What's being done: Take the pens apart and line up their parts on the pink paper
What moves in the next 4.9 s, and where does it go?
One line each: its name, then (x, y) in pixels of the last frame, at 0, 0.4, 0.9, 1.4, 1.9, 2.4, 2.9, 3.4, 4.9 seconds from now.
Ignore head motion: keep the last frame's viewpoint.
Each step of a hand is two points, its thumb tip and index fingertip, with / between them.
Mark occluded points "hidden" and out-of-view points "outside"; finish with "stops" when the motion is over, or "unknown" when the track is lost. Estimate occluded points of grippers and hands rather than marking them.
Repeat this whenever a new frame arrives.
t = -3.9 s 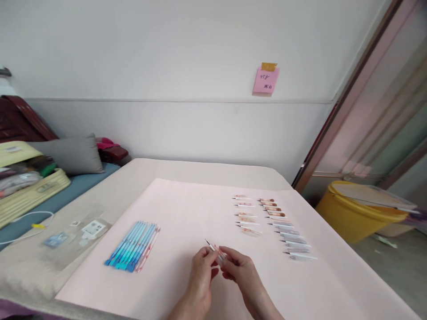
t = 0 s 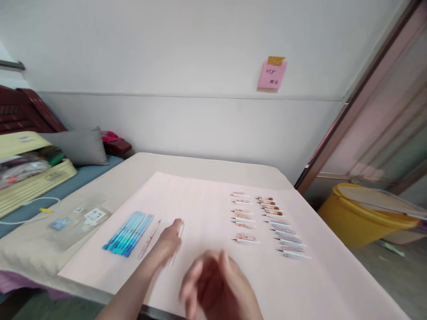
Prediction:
pink patterned pen: (177, 242) (202, 244) (201, 241) (203, 242) (202, 244) (203, 243) (202, 243) (201, 242) (207, 237)
left hand: (177, 239)/(182, 224) (202, 238)/(203, 224) (197, 227)/(199, 228) (198, 229)/(200, 225) (197, 228)/(197, 230) (198, 231)/(197, 223) (197, 229)/(195, 222) (196, 228)/(196, 223) (200, 236)/(199, 233)

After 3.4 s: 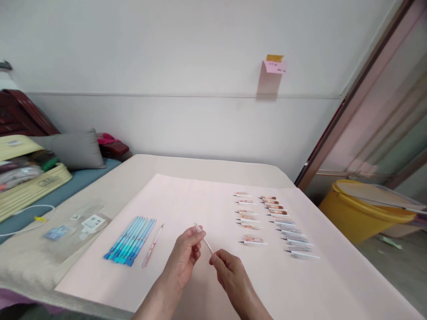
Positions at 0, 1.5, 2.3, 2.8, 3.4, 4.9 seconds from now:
pink patterned pen: (211, 249) (216, 242) (209, 249) (218, 258) (215, 254) (257, 254)
left hand: (204, 233)/(203, 228) (208, 242)/(207, 238) (205, 240)/(202, 242) (220, 251)/(221, 252) (216, 246)/(215, 250) (217, 250)/(215, 247)
right hand: (214, 255)/(214, 267) (223, 247)/(215, 240) (222, 256)/(216, 255) (222, 248)/(222, 255) (219, 250)/(213, 245) (266, 251)/(263, 249)

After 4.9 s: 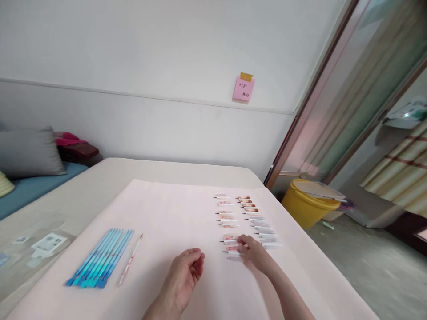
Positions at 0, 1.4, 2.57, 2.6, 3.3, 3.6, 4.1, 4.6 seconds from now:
pink patterned pen: (131, 260) (127, 269) (175, 246) (177, 246) (198, 251) stops
left hand: (200, 253)/(198, 250) (167, 234)/(168, 233) (180, 244)/(176, 230) (182, 243)/(178, 230) (196, 238)/(194, 243) (194, 237)/(195, 234) (195, 239)/(195, 234) (194, 239)/(192, 231)
right hand: (242, 247)/(240, 246) (210, 269)/(206, 272) (202, 264)/(198, 262) (202, 263)/(198, 258) (199, 255)/(202, 268) (202, 253)/(201, 266) (202, 254)/(206, 269) (202, 255)/(208, 269)

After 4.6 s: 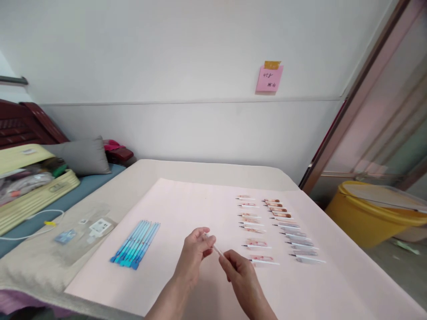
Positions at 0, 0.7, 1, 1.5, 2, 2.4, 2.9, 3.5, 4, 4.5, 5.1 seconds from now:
left hand: (213, 237)/(211, 229) (214, 237)/(214, 229) (212, 236)/(212, 232) (213, 237)/(212, 230) (211, 234)/(211, 238) (198, 228)/(195, 231) (201, 230)/(201, 234) (207, 240)/(206, 245) (207, 241)/(208, 247) (204, 238)/(203, 244) (226, 251)/(224, 250)
right hand: (221, 255)/(227, 270) (223, 255)/(228, 269) (224, 255)/(228, 269) (223, 255)/(228, 269) (223, 255)/(219, 248) (226, 256)/(220, 250) (228, 259)/(220, 252) (234, 269)/(222, 263) (233, 272)/(223, 269) (236, 266)/(224, 262) (231, 254)/(223, 253)

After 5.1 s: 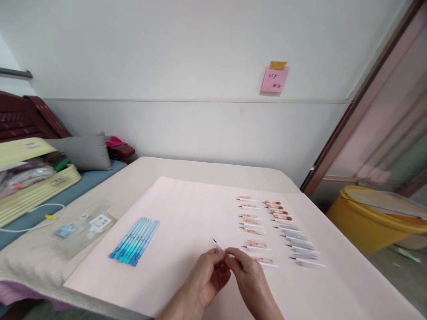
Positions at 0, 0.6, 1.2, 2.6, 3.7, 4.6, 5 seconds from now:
pink patterned pen: (223, 252) (213, 247) (223, 259) (268, 279) (265, 275) stops
left hand: (226, 252)/(224, 251) (215, 245)/(213, 246) (231, 259)/(230, 259) (217, 249)/(216, 248) (218, 251)/(216, 249) (184, 239)/(180, 223) (183, 245)/(181, 233)
right hand: (231, 254)/(223, 253) (235, 253)/(231, 253) (228, 256)/(222, 251) (275, 278)/(281, 280) (280, 271)/(277, 277) (216, 267)/(216, 272) (220, 265)/(220, 272)

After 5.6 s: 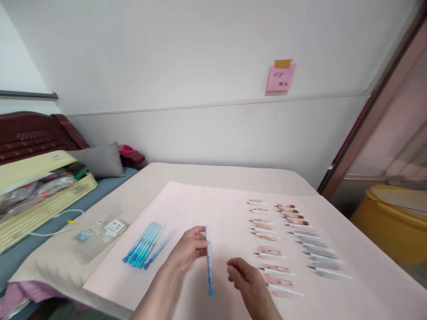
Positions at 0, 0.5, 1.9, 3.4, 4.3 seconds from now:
blue pen: (209, 260) (223, 256) (227, 257) (223, 253) (243, 281)
left hand: (209, 243)/(209, 232) (218, 241)/(221, 240) (220, 243)/(222, 241) (219, 245)/(219, 246) (247, 279)/(247, 272)
right hand: (229, 266)/(227, 272) (228, 262)/(226, 278) (228, 265)/(228, 280) (236, 265)/(239, 276) (239, 261)/(233, 257)

